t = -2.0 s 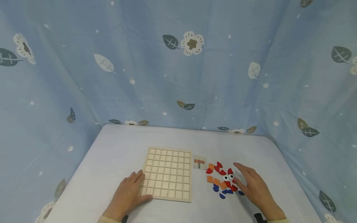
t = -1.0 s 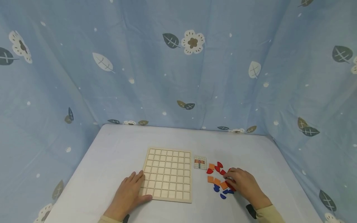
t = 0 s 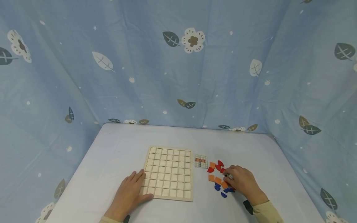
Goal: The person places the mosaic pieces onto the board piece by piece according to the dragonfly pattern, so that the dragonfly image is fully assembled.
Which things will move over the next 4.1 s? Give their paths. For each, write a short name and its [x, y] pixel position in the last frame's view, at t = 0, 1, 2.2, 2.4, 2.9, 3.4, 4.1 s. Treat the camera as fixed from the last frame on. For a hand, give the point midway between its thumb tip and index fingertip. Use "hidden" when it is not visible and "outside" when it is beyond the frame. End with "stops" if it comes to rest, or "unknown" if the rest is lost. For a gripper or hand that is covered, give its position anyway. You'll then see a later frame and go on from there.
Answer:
white eye tile: [226, 175] [214, 165] [177, 157] [173, 155] [167, 152] [165, 156] [164, 157]
right hand: [224, 180] [212, 168] [173, 159] [170, 157] [164, 155] [161, 159] [160, 160]

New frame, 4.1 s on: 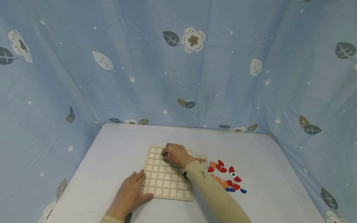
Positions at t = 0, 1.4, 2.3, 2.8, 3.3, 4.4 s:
right hand: [160, 160] [176, 159] [220, 171] [231, 177] [234, 179] [233, 182]

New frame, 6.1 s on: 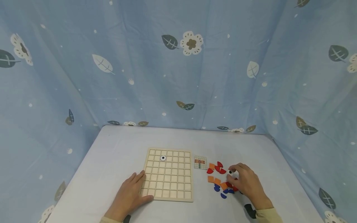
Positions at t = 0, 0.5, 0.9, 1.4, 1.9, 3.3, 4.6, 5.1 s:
white eye tile: [231, 172] [227, 169] [221, 167] [203, 163] [186, 160] [171, 157] stops
right hand: [228, 176] [225, 172] [219, 170] [201, 165] [184, 163] [167, 160] [167, 160] [174, 154]

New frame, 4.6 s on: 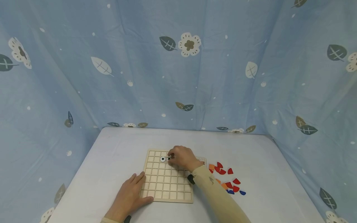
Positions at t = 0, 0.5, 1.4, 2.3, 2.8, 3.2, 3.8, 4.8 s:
red quarter-circle tile: [230, 171] [230, 171] [230, 171] [230, 171] [230, 171] [230, 171] [230, 171] [223, 163]
right hand: [166, 161] [173, 155] [203, 152] [226, 167] [232, 174] [231, 175] [230, 175] [224, 166]

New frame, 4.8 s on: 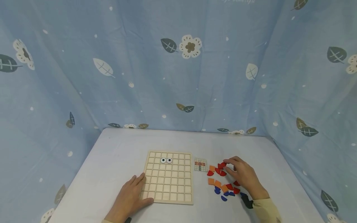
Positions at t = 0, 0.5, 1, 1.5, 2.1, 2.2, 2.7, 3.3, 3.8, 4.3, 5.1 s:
red quarter-circle tile: [224, 164] [216, 161] [199, 157] [183, 159] [168, 161] [167, 161] [164, 164] [162, 167] stops
right hand: [224, 168] [216, 165] [200, 161] [183, 162] [168, 164] [166, 164] [162, 167] [160, 170] [160, 169] [160, 170] [165, 163]

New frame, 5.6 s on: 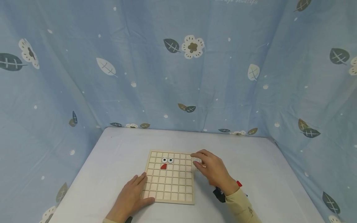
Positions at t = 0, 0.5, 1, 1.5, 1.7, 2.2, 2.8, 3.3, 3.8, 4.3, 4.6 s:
red quarter-circle tile: [221, 166] [221, 166] [221, 166] [221, 166] [221, 166] [220, 165] [221, 164] [216, 160] [203, 157] [189, 157] [182, 156]
right hand: [191, 161] [214, 164] [222, 167] [221, 168] [220, 168] [219, 168] [219, 166] [214, 162] [200, 159] [187, 159] [180, 158]

